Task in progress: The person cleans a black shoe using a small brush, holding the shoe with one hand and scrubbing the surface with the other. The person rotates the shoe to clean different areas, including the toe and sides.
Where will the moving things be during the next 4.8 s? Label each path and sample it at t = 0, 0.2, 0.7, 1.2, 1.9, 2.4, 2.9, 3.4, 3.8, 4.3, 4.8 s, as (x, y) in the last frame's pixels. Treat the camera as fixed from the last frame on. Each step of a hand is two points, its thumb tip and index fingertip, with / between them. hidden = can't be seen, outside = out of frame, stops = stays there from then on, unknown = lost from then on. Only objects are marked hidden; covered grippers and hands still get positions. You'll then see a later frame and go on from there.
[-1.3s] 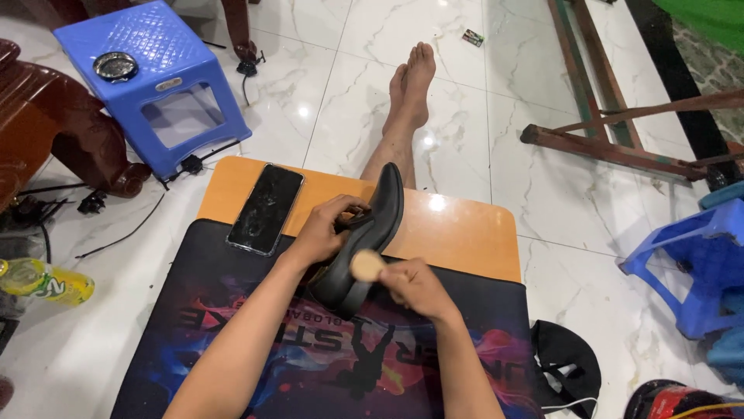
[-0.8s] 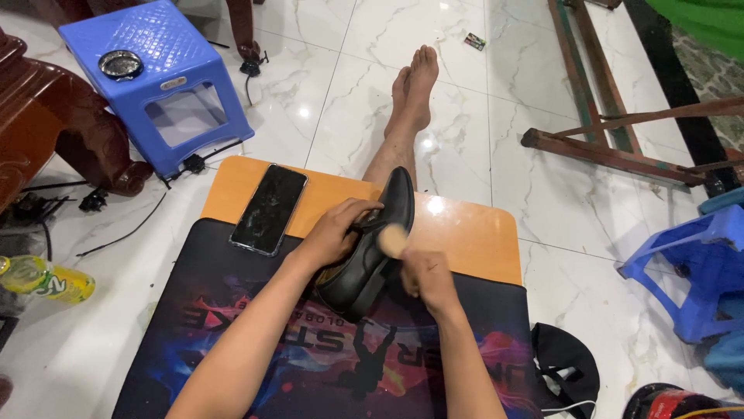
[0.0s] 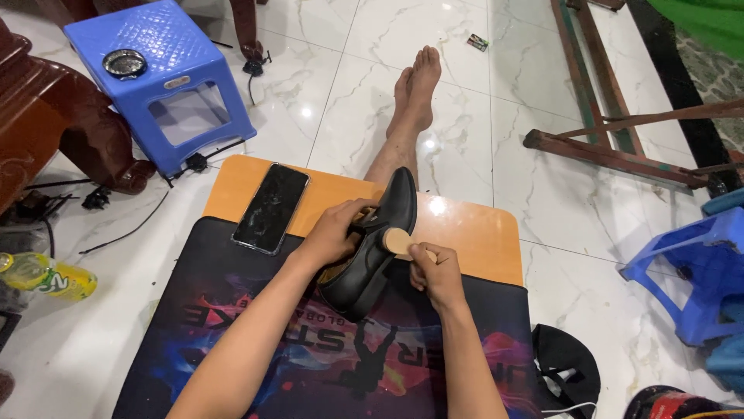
small wooden brush: (402, 243) (382, 263) (399, 243) (392, 256) (382, 273) (401, 246) (401, 242) (377, 284) (397, 250) (373, 300) (408, 248)
left hand: (352, 235)/(379, 204) (354, 235)/(373, 207) (354, 232)/(365, 210) (351, 231)/(347, 222) (350, 232)/(346, 225) (353, 234)/(350, 226) (351, 234)/(350, 225) (355, 234)/(349, 227) (359, 234)/(349, 231) (357, 234)/(349, 228) (352, 232)/(343, 236)
right hand: (411, 243)/(418, 269) (383, 282)/(403, 289) (413, 240)/(424, 275) (406, 252)/(411, 281) (396, 270)/(409, 297) (417, 255)/(420, 276) (417, 250)/(427, 280) (392, 287)/(407, 304) (412, 255)/(426, 282) (387, 304)/(408, 317) (420, 256)/(432, 286)

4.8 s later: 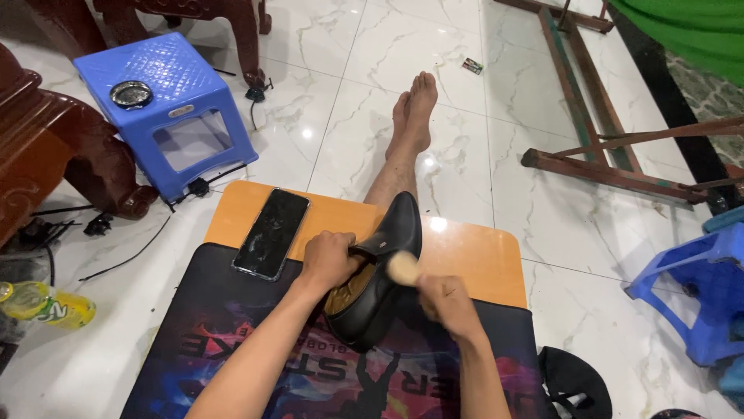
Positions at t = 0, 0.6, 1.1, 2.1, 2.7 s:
left hand: (352, 255)/(342, 260) (347, 255)/(343, 259) (347, 255)/(343, 258) (367, 255)/(349, 253) (358, 250)/(333, 270)
right hand: (419, 279)/(432, 309) (425, 265)/(435, 300) (420, 265)/(434, 296) (411, 267)/(416, 301) (413, 269)/(418, 296)

